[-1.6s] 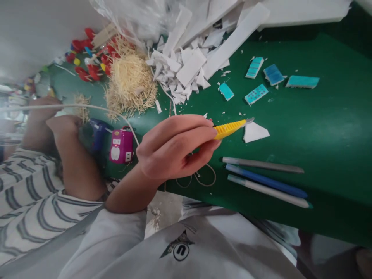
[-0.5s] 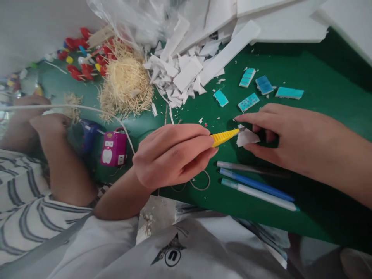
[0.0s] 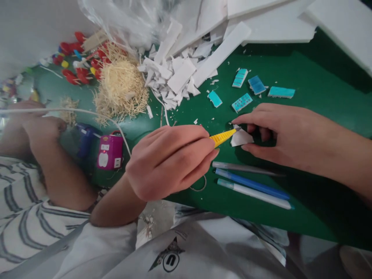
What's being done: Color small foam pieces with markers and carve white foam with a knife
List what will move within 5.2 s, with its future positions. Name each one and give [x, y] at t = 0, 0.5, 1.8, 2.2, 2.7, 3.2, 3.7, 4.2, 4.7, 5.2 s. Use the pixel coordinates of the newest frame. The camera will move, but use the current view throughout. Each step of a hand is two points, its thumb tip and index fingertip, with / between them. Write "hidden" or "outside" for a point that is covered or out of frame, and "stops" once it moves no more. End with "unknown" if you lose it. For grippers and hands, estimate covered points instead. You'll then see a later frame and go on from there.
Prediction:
yellow utility knife: [217, 140] [238, 136] [246, 132] [232, 140] [233, 123] [235, 123] [232, 128] stops
small angular white foam piece: [241, 138] [245, 138] [247, 137] [242, 138] [269, 101] [276, 88] [270, 94] [269, 95] [264, 99] [270, 89]
left hand: [209, 148]/[212, 147] [229, 148]/[228, 155] [234, 149]/[215, 165] [223, 146]/[230, 131] [213, 138]/[232, 130] [224, 133]/[236, 112] [223, 136]/[235, 116] [222, 135]/[235, 116] [226, 136]/[232, 117] [220, 141]/[233, 117]
right hand: [241, 141]/[229, 129] [242, 140]/[232, 130] [241, 142]/[231, 131] [241, 143]/[232, 130] [258, 106]/[256, 106] [266, 97]/[265, 95] [262, 101]/[260, 102] [264, 101]/[259, 103] [257, 104]/[257, 106] [266, 93]/[271, 92]

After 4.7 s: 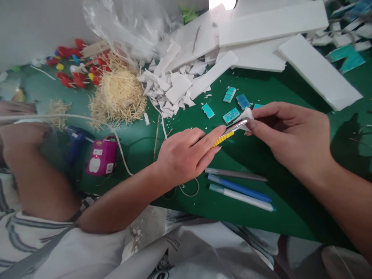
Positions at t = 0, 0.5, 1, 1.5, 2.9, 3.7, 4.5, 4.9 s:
small angular white foam piece: [245, 118] [251, 111] [247, 115] [246, 115] [244, 117] [248, 114] [245, 117] [244, 118]
left hand: [217, 146]/[222, 129] [212, 149]/[222, 130] [213, 148]/[231, 129] [213, 147]/[229, 129] [212, 148]/[230, 129] [212, 149]/[227, 131] stops
right hand: [242, 120]/[243, 121] [249, 111]/[252, 111] [243, 117]/[247, 113] [243, 117]/[246, 116] [243, 122]/[240, 122] [245, 115]/[248, 112] [242, 118]/[245, 118] [242, 118]/[244, 120]

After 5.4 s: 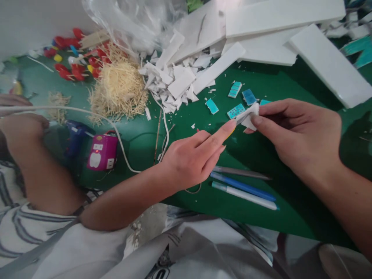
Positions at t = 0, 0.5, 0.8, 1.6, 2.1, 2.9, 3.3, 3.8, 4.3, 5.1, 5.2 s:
yellow utility knife: [230, 130] [230, 130] [232, 129] [227, 136] [225, 136] [223, 135] [224, 134] [226, 135] [227, 133] [228, 133] [225, 132]
small angular white foam piece: [250, 115] [249, 116] [259, 108] [253, 110] [250, 112] [249, 112] [250, 111] [255, 111] [252, 112] [249, 115] [249, 115]
left hand: [219, 146]/[234, 128] [218, 146]/[238, 125] [217, 144]/[235, 124] [218, 143]/[229, 126] [212, 140]/[224, 126] [212, 141]/[223, 124] [212, 140]/[224, 123] [215, 142]/[230, 124] [214, 143]/[232, 126] [214, 145]/[233, 127] [213, 144]/[233, 129]
right hand: [247, 117]/[249, 118] [246, 117]/[248, 116] [256, 111]/[258, 109] [253, 115]/[252, 110] [251, 115]/[248, 113] [249, 116]/[245, 114] [248, 113]/[249, 111] [255, 112]/[256, 109] [251, 114]/[256, 111] [249, 116]/[249, 116] [250, 116]/[248, 116]

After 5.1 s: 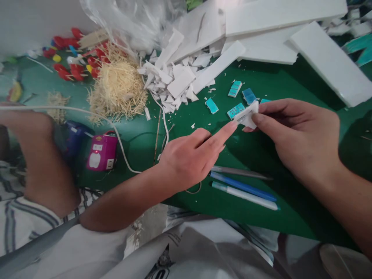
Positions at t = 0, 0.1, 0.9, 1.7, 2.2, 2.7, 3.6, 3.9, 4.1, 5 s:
yellow utility knife: [227, 133] [224, 132] [223, 132] [222, 136] [221, 136] [220, 134] [224, 131] [219, 132] stops
left hand: [213, 145]/[233, 127] [212, 144]/[233, 129] [207, 144]/[234, 129] [205, 141]/[221, 128] [204, 141]/[219, 127] [206, 143]/[221, 122] [207, 145]/[231, 124] [204, 143]/[231, 126] [203, 142]/[230, 128] [207, 145]/[227, 123]
right hand: [249, 115]/[249, 115] [250, 116]/[247, 115] [252, 115]/[250, 114] [248, 115]/[246, 116] [245, 116]/[245, 114] [240, 117]/[249, 112] [246, 115]/[249, 106] [247, 116]/[246, 112] [247, 116]/[243, 115] [241, 120]/[238, 118]

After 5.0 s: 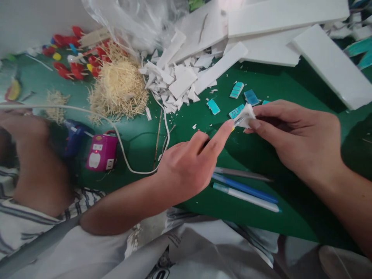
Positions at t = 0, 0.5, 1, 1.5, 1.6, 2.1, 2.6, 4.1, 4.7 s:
yellow utility knife: [224, 134] [224, 134] [222, 139] [217, 135] [217, 135] [220, 143] [225, 140] stops
small angular white foam piece: [246, 116] [246, 117] [245, 118] [243, 120] [243, 120] [257, 109] hidden [258, 119] [253, 117]
left hand: [210, 146]/[230, 124] [209, 145]/[229, 127] [215, 151]/[228, 126] [211, 137]/[228, 129] [210, 137]/[225, 130] [219, 152]/[228, 135] [225, 153]/[229, 139] [213, 144]/[228, 124] [217, 146]/[229, 126]
right hand: [244, 121]/[242, 119] [245, 123]/[239, 120] [245, 123]/[238, 121] [249, 123]/[239, 125] [248, 123]/[238, 126] [252, 116]/[259, 104] [242, 137]/[248, 126] [249, 124]/[255, 102] [248, 118]/[256, 114]

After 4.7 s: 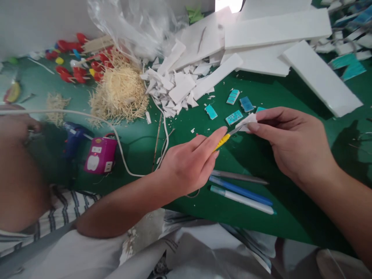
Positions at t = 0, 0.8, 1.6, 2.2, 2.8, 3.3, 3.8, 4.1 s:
left hand: [213, 149]/[224, 131] [215, 150]/[226, 132] [205, 144]/[224, 132] [203, 144]/[225, 132] [203, 144]/[224, 131] [204, 145]/[220, 132] [208, 147]/[223, 132] [210, 151]/[230, 133]
right hand: [242, 124]/[250, 120] [239, 130]/[248, 124] [237, 129]/[245, 124] [236, 127]/[244, 123] [236, 130]/[241, 126] [232, 131]/[238, 128] [240, 128]/[240, 126] [243, 125]/[247, 121]

